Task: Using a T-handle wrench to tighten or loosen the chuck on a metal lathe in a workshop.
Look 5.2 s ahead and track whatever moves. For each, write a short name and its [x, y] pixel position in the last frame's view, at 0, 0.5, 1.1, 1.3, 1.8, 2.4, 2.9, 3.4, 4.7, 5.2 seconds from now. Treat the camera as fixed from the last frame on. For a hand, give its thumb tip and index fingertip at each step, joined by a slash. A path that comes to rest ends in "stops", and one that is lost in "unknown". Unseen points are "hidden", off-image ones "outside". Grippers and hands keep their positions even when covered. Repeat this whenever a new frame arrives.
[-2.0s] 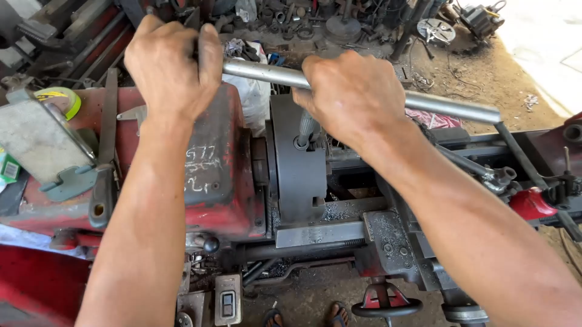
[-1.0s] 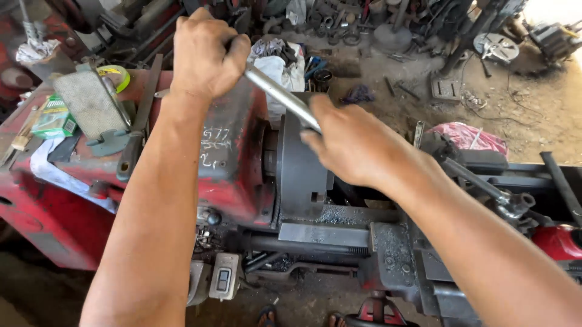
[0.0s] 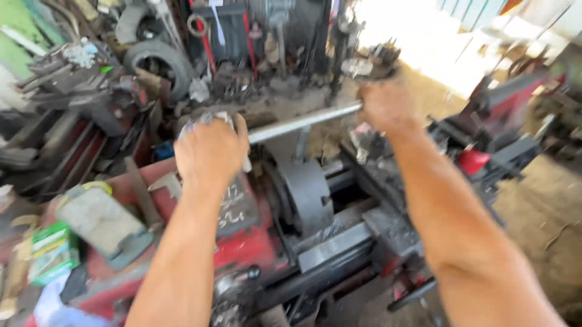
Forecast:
silver T-handle chuck wrench: [305, 124] [287, 143] [390, 221] [374, 130] [289, 115] [297, 110] [283, 118] [291, 117] [304, 159] [359, 304]
round grey lathe chuck: [305, 193] [305, 193] [305, 193] [296, 178] [294, 177] [296, 194] stops
left hand: [239, 113]/[225, 135] [241, 155]/[226, 186] [269, 117]/[252, 119] [321, 149]/[279, 145] [334, 197]/[312, 184] [272, 136]/[261, 167] [192, 121]/[182, 124] [197, 89]/[195, 103] [162, 62]/[157, 67] [282, 87]/[265, 95]
right hand: [365, 106]/[367, 103] [287, 159]/[297, 144] [393, 230]/[403, 218] [379, 133]/[390, 140] [290, 122]/[300, 117] [295, 120]/[297, 116] [330, 122]/[323, 100] [368, 117]/[370, 119] [294, 168]/[314, 164] outside/[349, 300]

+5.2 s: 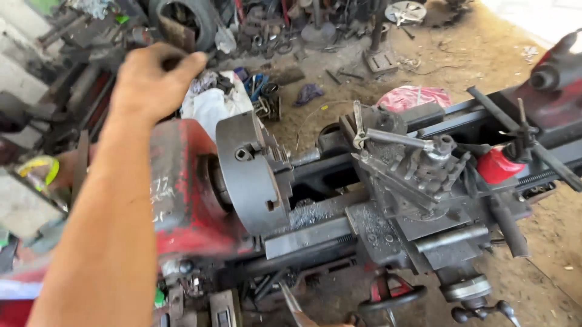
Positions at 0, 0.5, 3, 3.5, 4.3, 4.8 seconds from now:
silver T-handle chuck wrench: [296, 309] hidden [420, 262] [337, 46] [375, 117] [409, 237]
round grey lathe chuck: [255, 174] [258, 172] [253, 154] [252, 154] [252, 151] [254, 162]
left hand: [199, 53]/[190, 61] [268, 147]/[236, 122] [281, 180]/[239, 158] [269, 154]/[236, 129] [267, 141]/[229, 122] [285, 195]/[233, 193]

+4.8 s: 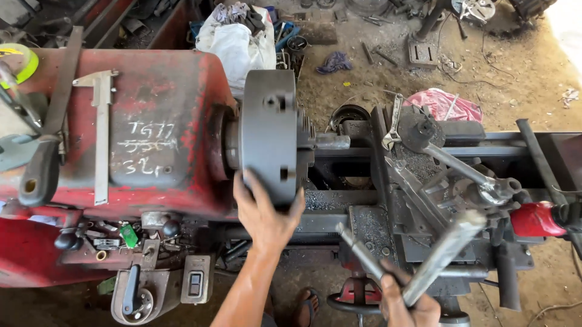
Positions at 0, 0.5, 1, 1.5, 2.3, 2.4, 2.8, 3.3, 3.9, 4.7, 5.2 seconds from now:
silver T-handle chuck wrench: [423, 277] [397, 290] [395, 194] [272, 110] [253, 37] [250, 35] [248, 40] [257, 82] [335, 300] [261, 32] [255, 18]
round grey lathe chuck: [273, 136] [272, 138] [272, 143] [277, 149] [274, 151] [274, 151] [274, 151] [274, 151] [274, 151] [270, 132] [273, 158]
left hand: [302, 189]/[245, 172] [294, 190]/[241, 161] [299, 200]/[235, 185] [300, 189]/[235, 139] [166, 32]/[129, 44] [174, 48]/[124, 60] [189, 54]/[114, 70] [239, 196]/[216, 196] [129, 221]/[152, 183] [296, 184]/[273, 147] [144, 37]/[140, 89]
right hand: [387, 280]/[385, 264] [376, 297]/[373, 289] [386, 216]/[392, 231] [238, 137]/[265, 131] [238, 51]/[270, 52] [241, 46]/[269, 47] [233, 61]/[267, 55] [243, 59]/[261, 55] [286, 315]/[305, 326] [263, 41]/[279, 41] [230, 50]/[249, 32]

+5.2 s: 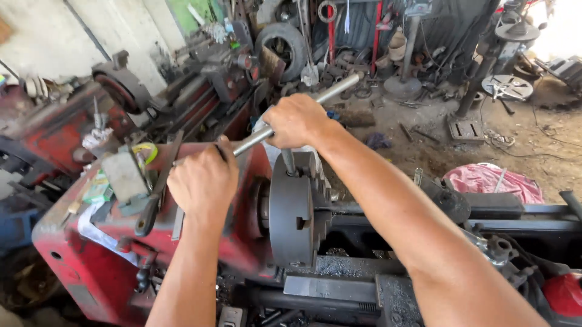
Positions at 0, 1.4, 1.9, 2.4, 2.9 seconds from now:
silver T-handle chuck wrench: [280, 127] [293, 159] [278, 174] hidden hidden
left hand: [222, 141]/[215, 166] [224, 97]/[221, 122] [208, 106]/[207, 119] [301, 129]/[285, 127] [320, 174]/[297, 160]
right hand: [266, 144]/[278, 133] [367, 198]/[383, 197] [260, 182]/[275, 178] unknown

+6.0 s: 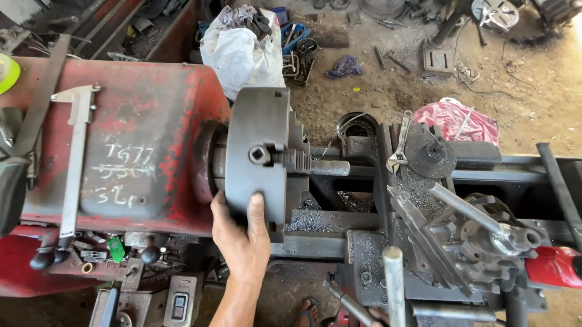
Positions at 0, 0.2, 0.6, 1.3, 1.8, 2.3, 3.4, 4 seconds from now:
silver T-handle chuck wrench: hidden hidden [333, 216] [230, 225] [251, 191] [253, 171] [240, 198] [218, 204]
round grey lathe chuck: [261, 159] [262, 163] [251, 189] [248, 182] stops
left hand: [259, 207]/[226, 190] [256, 215]/[236, 201] [234, 227]/[212, 205] [173, 50]/[175, 49] [125, 42]/[122, 72] [117, 56]/[120, 84] [203, 61]/[194, 43] [250, 36]/[246, 42]

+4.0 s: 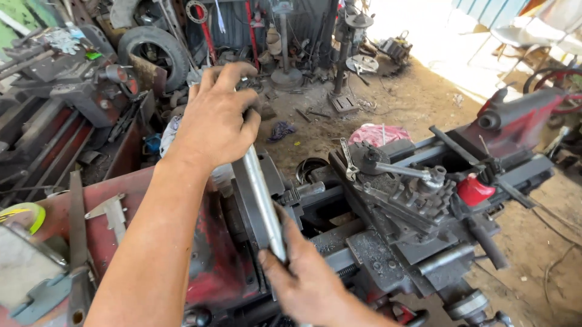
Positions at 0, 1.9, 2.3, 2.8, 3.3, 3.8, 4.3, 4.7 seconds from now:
silver T-handle chuck wrench: [266, 209] [263, 167] [258, 150] [260, 225] [335, 299] [248, 107] [220, 126] [220, 117]
round grey lathe chuck: [264, 204] [264, 204] [264, 204] [264, 204] [264, 204] [251, 202] [259, 207] [259, 207]
left hand: [253, 115]/[248, 120] [277, 73]/[286, 70] [175, 90]/[179, 100] outside [170, 114]/[169, 118] [283, 219]/[252, 196] [260, 221]/[235, 204] [151, 130]/[137, 144]
right hand: [260, 255]/[267, 207] [295, 263]/[291, 265] [308, 192]/[324, 179] [245, 222]/[252, 220] [343, 318]/[355, 305] [239, 105]/[260, 120] [231, 130]/[231, 131] [222, 131]/[234, 131]

